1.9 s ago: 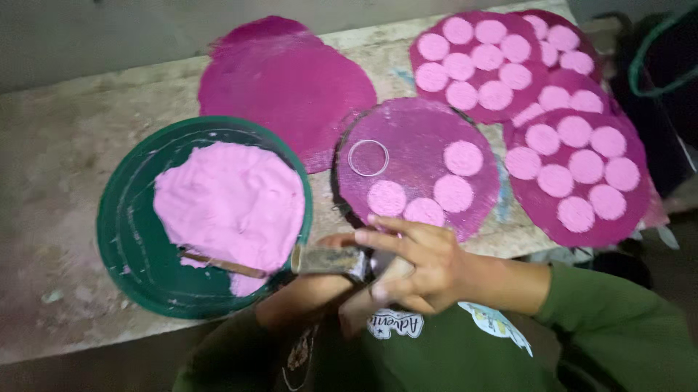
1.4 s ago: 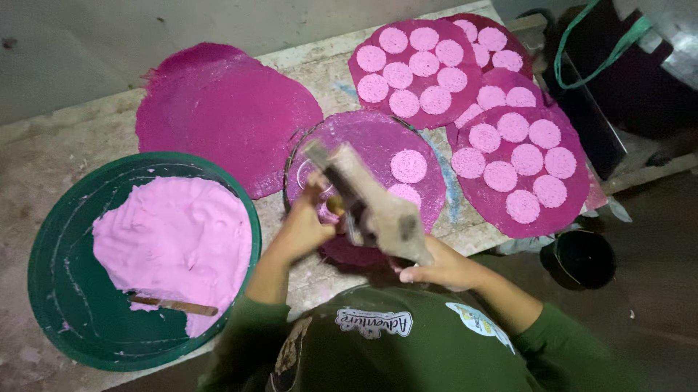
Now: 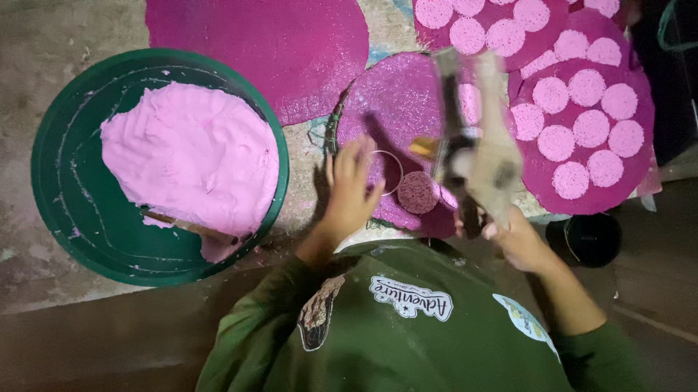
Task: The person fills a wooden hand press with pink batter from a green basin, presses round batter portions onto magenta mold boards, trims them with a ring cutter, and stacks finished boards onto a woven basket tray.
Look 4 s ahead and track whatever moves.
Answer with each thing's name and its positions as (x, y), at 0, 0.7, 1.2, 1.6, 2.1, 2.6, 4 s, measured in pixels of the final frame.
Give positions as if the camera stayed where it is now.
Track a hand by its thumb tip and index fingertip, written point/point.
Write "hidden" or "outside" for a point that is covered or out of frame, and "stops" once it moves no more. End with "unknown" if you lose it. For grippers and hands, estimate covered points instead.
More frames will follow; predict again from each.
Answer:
wooden hand press with brass nozzle: (474, 152) (384, 156) (400, 152) (378, 153) (388, 146) (401, 139) (509, 153)
left hand: (390, 184)/(377, 140) (294, 109)/(307, 120) (322, 104)/(333, 114) (293, 102)/(306, 113) (310, 94)/(323, 105) (345, 148)/(349, 134) (355, 175)/(364, 162)
right hand: (489, 228)/(459, 203) (427, 170)/(448, 192) (434, 166)/(447, 173) (410, 171)/(414, 179) (423, 162)/(430, 173) (439, 183)/(427, 170) (527, 215)/(492, 178)

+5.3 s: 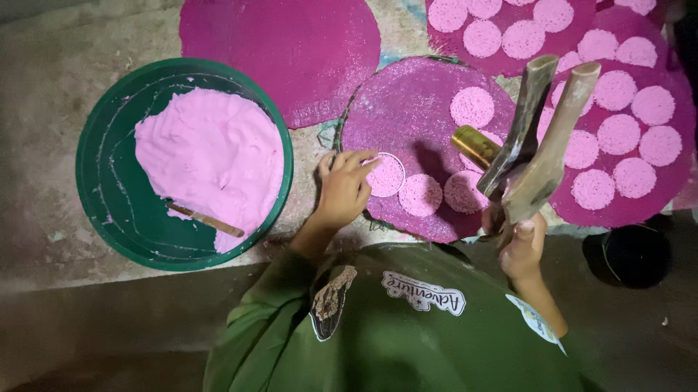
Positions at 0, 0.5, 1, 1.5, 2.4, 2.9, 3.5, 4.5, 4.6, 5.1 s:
wooden hand press with brass nozzle: (523, 163) (524, 162) (550, 165) (495, 145) (454, 132) (443, 142) (374, 225) (188, 183) (140, 196) (154, 201)
white ring cutter: (384, 174) (383, 175) (426, 145) (434, 155) stops
wooden-handled spatula knife: (206, 220) (206, 220) (206, 220) (206, 220) (206, 220) (206, 220) (206, 220) (206, 220) (206, 220) (207, 189)
left hand: (368, 182)/(380, 161) (386, 200)/(379, 143) (424, 172)/(429, 109) (439, 117)/(453, 89) (394, 75)/(399, 96) (384, 83)/(389, 100) (468, 255)/(479, 248) (211, 224)/(229, 229) (171, 212)/(183, 212) (179, 198)/(159, 194)
right hand: (533, 228)/(502, 194) (534, 224)/(504, 194) (557, 228)/(517, 198) (528, 188)/(502, 209) (488, 144)/(503, 160) (475, 151)/(486, 165) (449, 252)/(470, 183) (174, 129)/(117, 108) (201, 161)/(179, 132) (245, 177)/(246, 175)

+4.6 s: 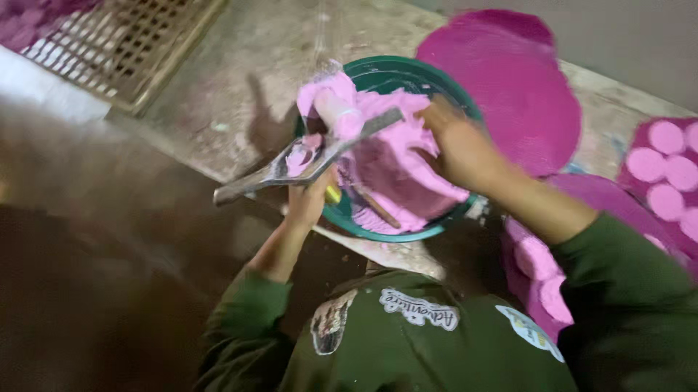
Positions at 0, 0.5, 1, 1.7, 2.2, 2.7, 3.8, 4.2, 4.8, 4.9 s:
wooden hand press with brass nozzle: (316, 142) (316, 151) (318, 153) (376, 172) (375, 160) (373, 158) (278, 100) (461, 183) (574, 250) (602, 253)
wooden-handled spatula knife: (373, 204) (358, 168) (429, 227) (483, 182) (483, 178) (480, 186) (386, 194) (343, 185) stops
left hand: (328, 169)/(334, 174) (336, 161)/(324, 148) (336, 162)/(325, 150) (394, 203)/(391, 161) (373, 184)/(384, 146) (373, 183)/(380, 143) (299, 122)/(285, 111) (424, 229)/(441, 210) (551, 280)/(566, 251) (567, 277)/(576, 251)
right hand: (410, 151)/(414, 120) (385, 178)/(385, 177) (466, 247)/(445, 239) (417, 192)/(415, 180) (410, 185)/(403, 169) (412, 187)/(413, 179) (398, 205)/(374, 190) (557, 151)/(493, 104) (650, 359)/(670, 243) outside/(660, 237)

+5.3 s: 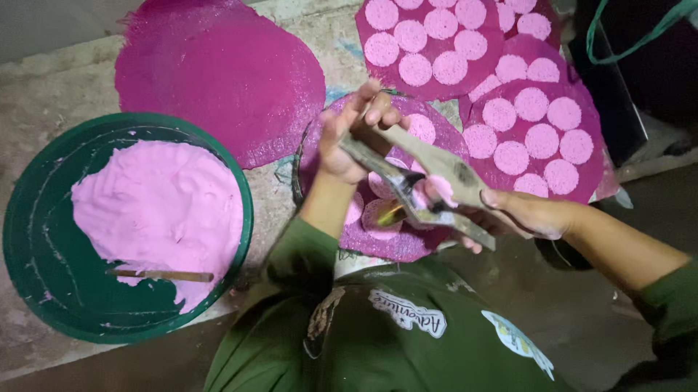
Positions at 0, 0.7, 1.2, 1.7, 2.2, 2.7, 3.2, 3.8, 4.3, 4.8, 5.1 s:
wooden hand press with brass nozzle: (425, 183) (419, 148) (429, 146) (499, 164) (530, 189) (527, 188) (532, 190) (528, 186) (495, 166) (472, 170) (491, 174)
white ring cutter: (388, 179) (388, 179) (388, 179) (392, 180) (389, 179) (386, 177) (384, 177) (363, 148) (334, 165) (341, 184) (335, 188)
magenta mold board on round woven base: (384, 176) (384, 176) (384, 176) (384, 176) (384, 176) (384, 176) (384, 176) (384, 176) (379, 169) (369, 160) (368, 161)
left hand: (330, 109)/(370, 92) (341, 80)/(357, 96) (378, 171)/(374, 142) (404, 188)/(405, 172) (405, 174)/(403, 172) (383, 166)/(390, 163) (393, 200)/(383, 147) (380, 173)/(351, 109) (306, 192)/(285, 171) (351, 208)/(328, 152) (332, 197)/(270, 175)
right hand: (484, 189)/(454, 223) (456, 173)/(460, 189) (466, 178)/(446, 186) (513, 210)/(483, 212) (546, 250)/(496, 221) (540, 253)/(495, 217) (543, 254)/(497, 213) (533, 250)/(491, 214) (513, 225)/(476, 198) (493, 230)/(455, 198) (505, 233)/(467, 203)

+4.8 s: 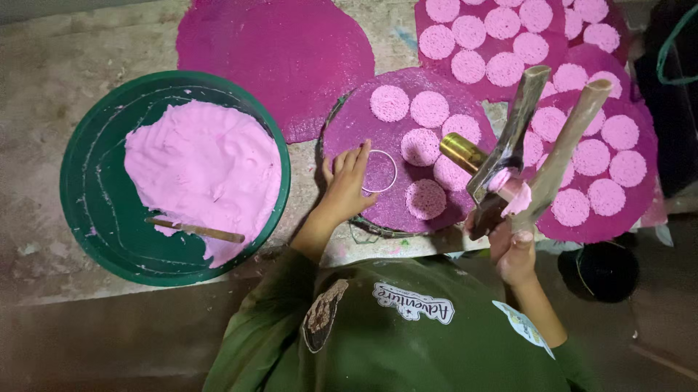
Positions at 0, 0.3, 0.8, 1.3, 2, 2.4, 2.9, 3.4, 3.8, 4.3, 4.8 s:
wooden hand press with brass nozzle: (515, 174) (534, 181) (536, 179) (533, 175) (412, 178) (377, 152) (390, 143) (388, 151) (383, 142) (446, 127) (535, 156)
white ring cutter: (375, 171) (370, 173) (370, 173) (369, 174) (376, 173) (380, 173) (380, 173) (380, 173) (380, 173) (381, 172) (353, 130)
left hand: (380, 197)/(366, 139) (363, 184)/(306, 153) (333, 171)/(331, 156) (374, 199)/(360, 146) (315, 113)/(362, 102) (292, 115)/(310, 123) (314, 103)/(326, 112) (312, 113)/(323, 120) (307, 101)/(321, 110) (382, 194)/(369, 133) (361, 151)/(336, 89)
right hand: (529, 238)/(490, 202) (541, 243)/(502, 209) (541, 240)/(503, 209) (539, 238)/(502, 203) (458, 189)/(456, 224) (411, 166)/(435, 187) (416, 159)/(436, 160) (411, 158)/(436, 178) (411, 154)/(430, 163) (484, 178)/(459, 181) (545, 212)/(508, 204)

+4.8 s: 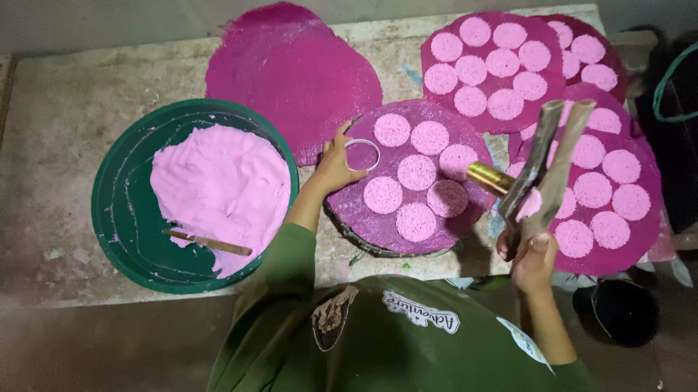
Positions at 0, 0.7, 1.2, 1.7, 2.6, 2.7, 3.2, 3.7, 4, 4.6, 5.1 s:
wooden hand press with brass nozzle: (534, 185) (357, 309) (240, 246) (153, 219) (153, 220) (152, 219) (224, 209) (219, 211) (201, 216) (179, 200) (142, 212)
wooden-handled spatula knife: (208, 242) (208, 242) (207, 236) (207, 231) (271, 224) (267, 221) (238, 222) (204, 224) (180, 225) (156, 213) (158, 200)
left hand: (368, 175)/(347, 118) (337, 300)/(347, 282) (222, 274)/(241, 264) (186, 226)/(188, 225) (182, 218)/(172, 215) (180, 214)/(167, 211) (248, 222)/(237, 197) (245, 227)/(217, 192) (222, 227)/(192, 190) (209, 206)/(188, 187) (179, 203)/(146, 190)
right hand: (545, 240)/(510, 232) (390, 331)/(396, 291) (344, 193)/(326, 187) (247, 232)/(251, 225) (287, 221)/(282, 220) (287, 210)/(275, 214) (243, 224)/(235, 212) (232, 231)/(219, 218) (260, 216)/(240, 203) (238, 212)/(224, 197) (247, 188)/(229, 173)

